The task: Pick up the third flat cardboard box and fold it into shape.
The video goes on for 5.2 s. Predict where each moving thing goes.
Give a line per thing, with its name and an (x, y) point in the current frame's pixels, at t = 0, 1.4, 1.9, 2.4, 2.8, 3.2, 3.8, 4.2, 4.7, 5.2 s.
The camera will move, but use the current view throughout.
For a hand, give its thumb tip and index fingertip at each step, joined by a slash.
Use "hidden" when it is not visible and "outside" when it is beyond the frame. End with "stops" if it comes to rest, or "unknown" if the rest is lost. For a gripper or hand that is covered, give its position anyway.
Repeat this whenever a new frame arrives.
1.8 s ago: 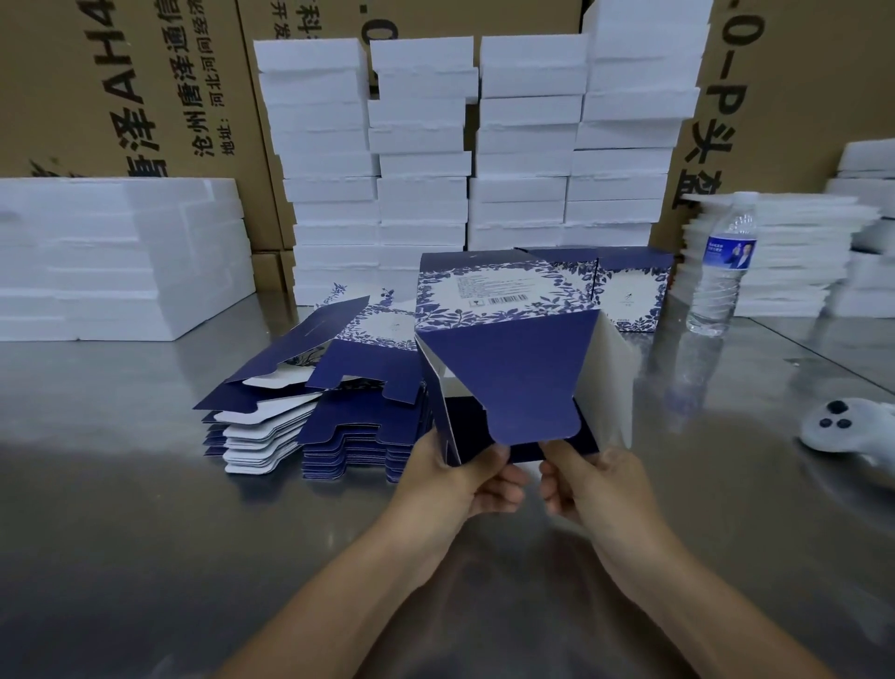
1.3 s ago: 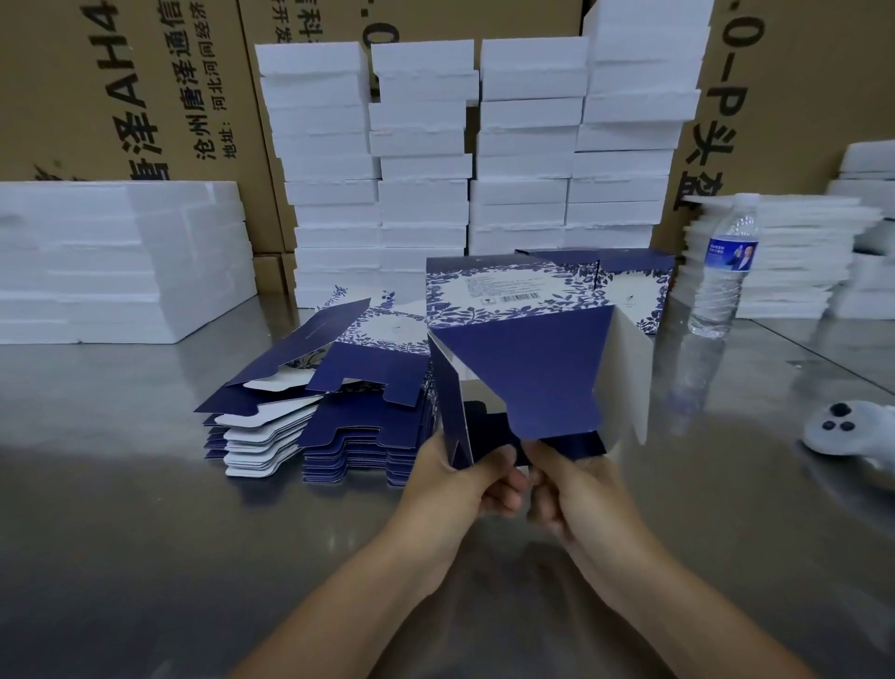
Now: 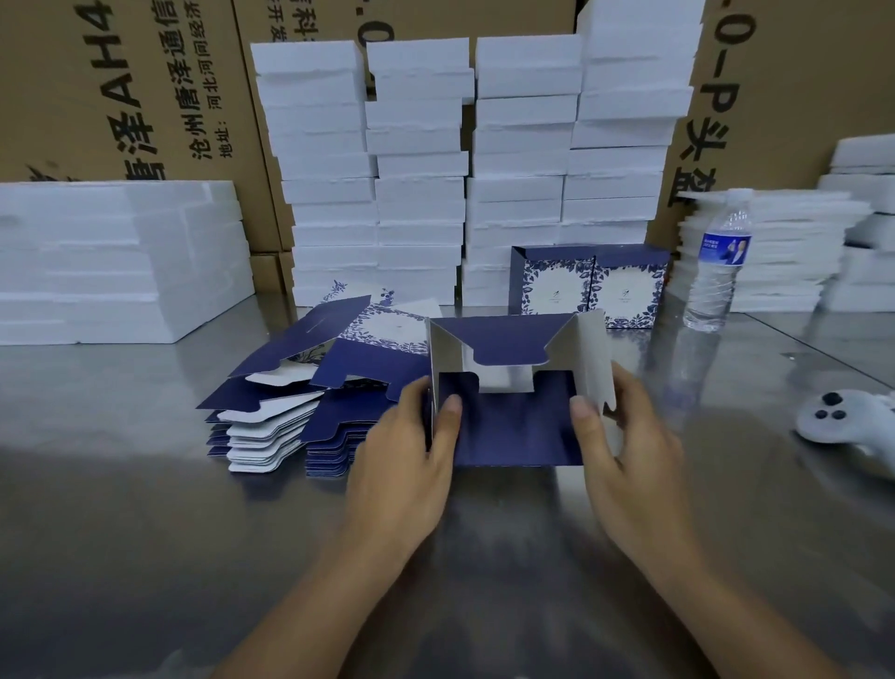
navy floral cardboard box: (510, 389) (513, 413) (504, 407) (497, 404) (495, 404) (528, 411) (533, 416) (524, 419) (525, 416) (533, 412)
left hand: (452, 396)/(435, 396) (502, 399)/(481, 372) (471, 389)/(462, 364) (453, 375)/(450, 358) (456, 378)/(451, 356) (449, 404)/(489, 337) (479, 400)/(472, 402) (469, 394)/(465, 407) (474, 400)/(467, 410) (486, 427)/(470, 439)
right hand: (579, 397)/(582, 360) (576, 399)/(597, 436) (565, 429)/(596, 461) (550, 462)/(594, 499) (549, 464)/(584, 499) (592, 404)/(576, 381) (603, 391)/(593, 382) (586, 394)/(569, 379) (586, 380)/(576, 373) (593, 375)/(586, 368)

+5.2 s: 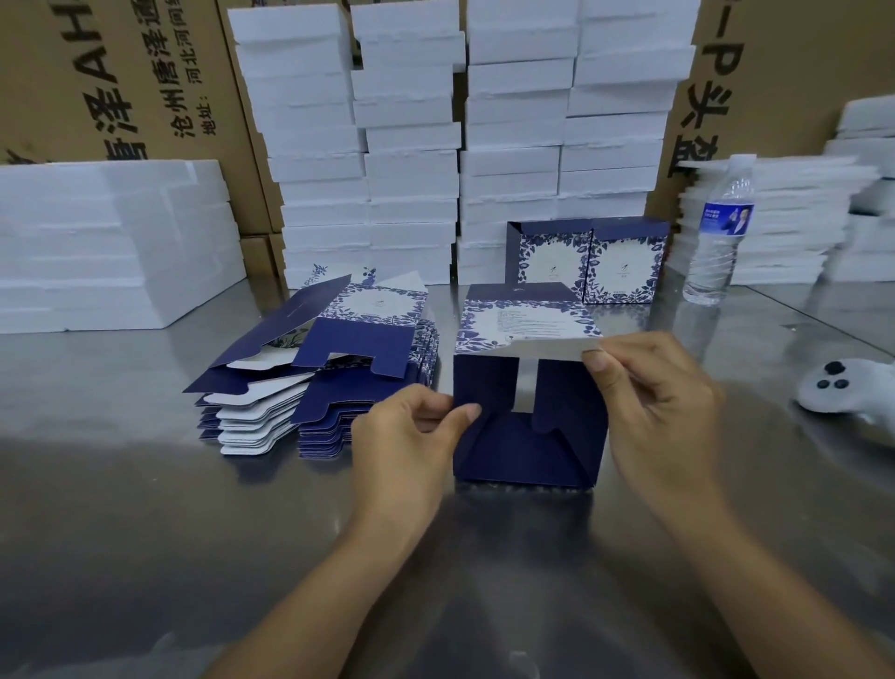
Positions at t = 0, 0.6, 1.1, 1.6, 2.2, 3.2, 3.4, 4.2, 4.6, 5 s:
navy floral cardboard box: (527, 385) (536, 378) (556, 376) (559, 370) (530, 383) (521, 400) (525, 397) stops
left hand: (480, 402)/(464, 415) (469, 419)/(470, 433) (489, 431)/(475, 425) (468, 416)/(470, 434) (499, 372)/(444, 283) (486, 364)/(482, 338) (493, 387)/(499, 362) (502, 379)/(494, 376) (478, 381)/(484, 373) (475, 384)/(477, 365)
right hand: (589, 345)/(582, 338) (597, 337)/(594, 331) (638, 323)/(624, 316) (647, 317)/(633, 319) (638, 313)/(603, 321) (547, 377)/(552, 336) (528, 385)/(529, 357) (549, 379)/(552, 363) (554, 375)/(553, 368) (584, 373)/(579, 366)

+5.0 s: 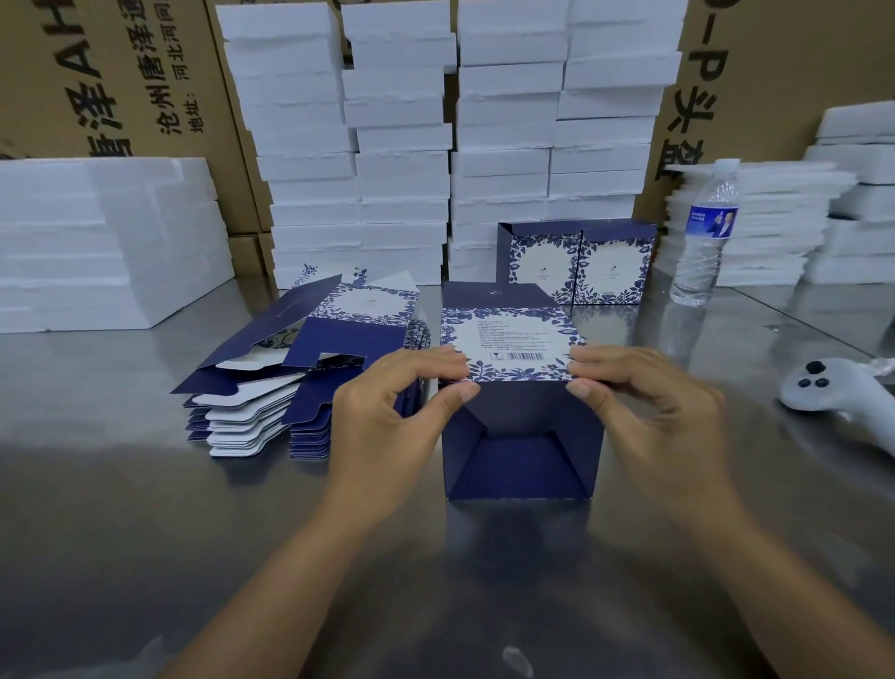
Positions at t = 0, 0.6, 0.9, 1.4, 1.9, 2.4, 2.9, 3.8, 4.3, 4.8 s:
navy floral cardboard box: (517, 393) (513, 390) (512, 389) (513, 387) (509, 388) (501, 349) (496, 344) (496, 422) (538, 351) (560, 369)
left hand: (467, 384)/(469, 366) (449, 374)/(452, 371) (456, 378)/(454, 372) (490, 421)/(463, 329) (498, 391)/(454, 319) (449, 358)/(433, 312) (460, 376)/(469, 344) (466, 391)/(391, 252) (473, 368)/(484, 331) (468, 396)/(488, 402)
right hand: (574, 373)/(570, 366) (585, 376)/(582, 349) (595, 373)/(582, 348) (517, 415)/(566, 358) (529, 394)/(564, 346) (602, 349)/(533, 340) (546, 386)/(596, 308) (491, 430)/(525, 401) (540, 409)/(511, 392) (491, 418)/(489, 395)

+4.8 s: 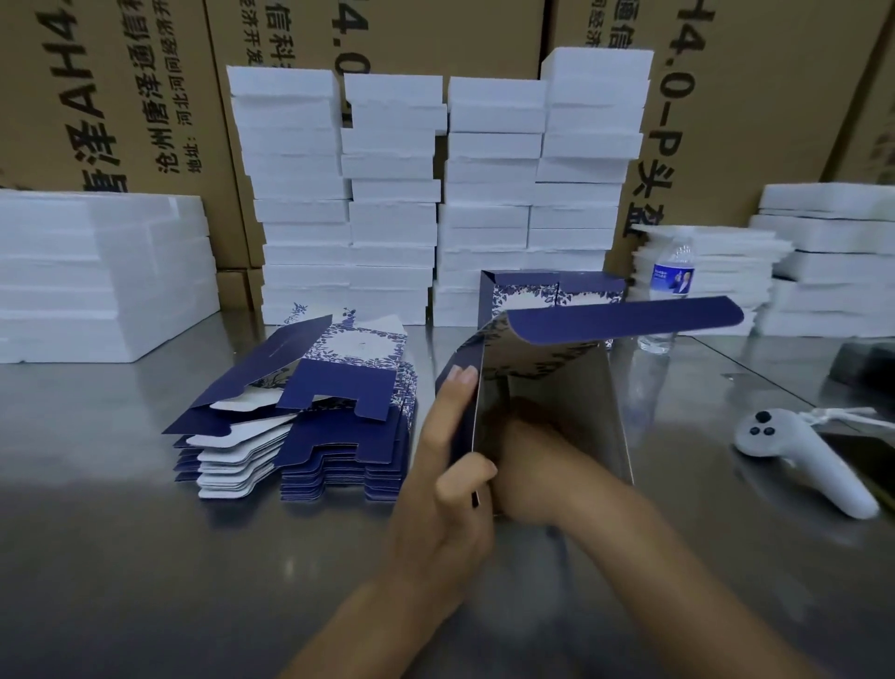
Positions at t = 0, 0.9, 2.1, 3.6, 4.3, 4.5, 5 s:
navy floral cardboard box: (543, 420) (495, 379) (514, 446) (514, 453) (509, 467) stops
left hand: (463, 446)/(482, 453) (454, 395)/(438, 351) (476, 420)/(460, 435) (438, 409)/(441, 420) (457, 410)/(456, 368) (469, 407)/(444, 369) (443, 416)/(442, 364)
right hand: (478, 463)/(475, 439) (492, 450)/(460, 430) (593, 387)/(568, 370) (554, 416)/(551, 433) (529, 459)/(496, 422) (621, 394)/(612, 357) (527, 349)/(528, 388)

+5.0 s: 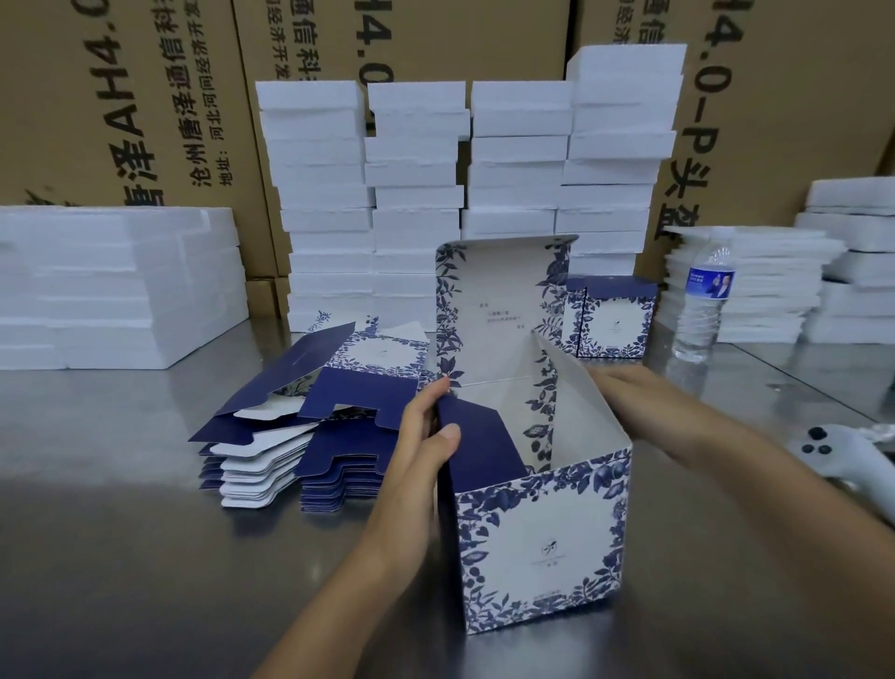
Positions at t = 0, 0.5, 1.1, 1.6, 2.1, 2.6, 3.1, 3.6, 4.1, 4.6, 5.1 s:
navy floral cardboard box: (531, 490) (534, 488) (543, 486) (544, 490) (544, 487) (547, 485) (549, 488) (544, 492) (560, 512) stops
left hand: (463, 431)/(462, 375) (448, 420)/(449, 369) (458, 408)/(454, 373) (459, 405)/(454, 367) (456, 408)/(455, 366) (457, 407)/(453, 367) (463, 407)/(459, 368) (454, 414)/(459, 379) (434, 386)/(487, 393) (513, 386)/(517, 409) (516, 382)/(512, 402)
right hand: (552, 359)/(554, 399) (558, 391)/(589, 399) (562, 395)/(619, 421) (563, 396)/(615, 429) (573, 413)/(636, 430) (597, 443)/(661, 464) (613, 450)/(676, 498) (598, 328)/(557, 334) (542, 390)/(533, 386) (517, 394)/(516, 396) (536, 392)/(541, 405)

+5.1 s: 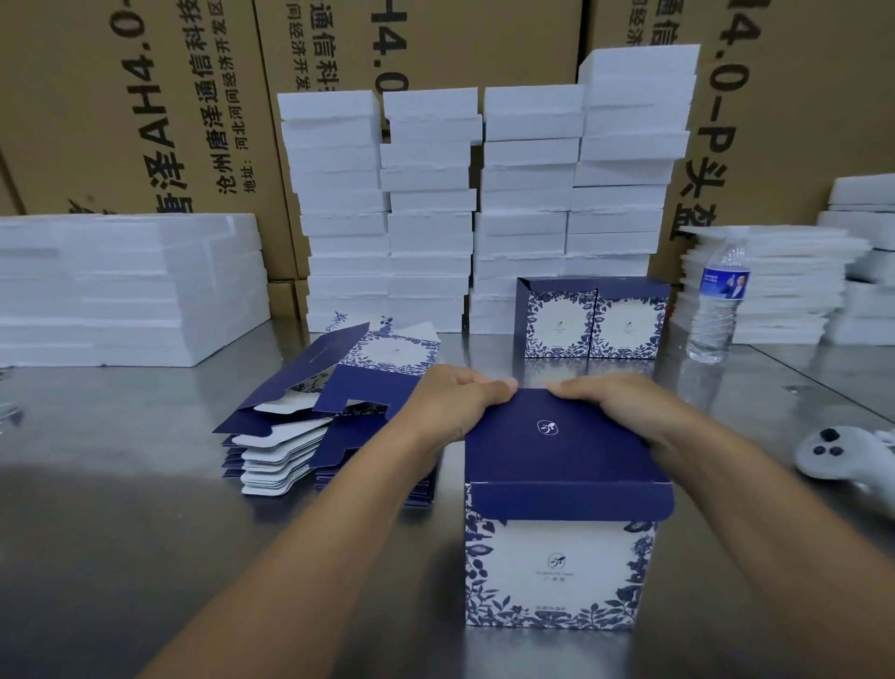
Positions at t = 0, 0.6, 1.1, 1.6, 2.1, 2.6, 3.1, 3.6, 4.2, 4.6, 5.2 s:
navy floral cardboard box: (558, 500) (556, 499) (558, 500) (558, 499) (555, 453) (548, 446) (548, 444) (546, 446) (547, 445) (523, 399) hidden
left hand: (519, 380)/(515, 399) (497, 383)/(498, 400) (489, 375)/(489, 404) (489, 375)/(491, 404) (531, 417)/(537, 420) (530, 410)/(525, 415) (510, 418)/(519, 413) (496, 412)/(509, 424) (499, 423)/(510, 396) (507, 433)/(497, 381) unknown
right hand: (539, 389)/(544, 403) (558, 383)/(558, 403) (586, 377)/(582, 404) (587, 386)/(577, 374) (557, 426)/(553, 410) (551, 415)/(546, 409) (587, 413)/(589, 412) (618, 405)/(606, 403) (599, 421)/(590, 393) (499, 436)/(540, 353) unknown

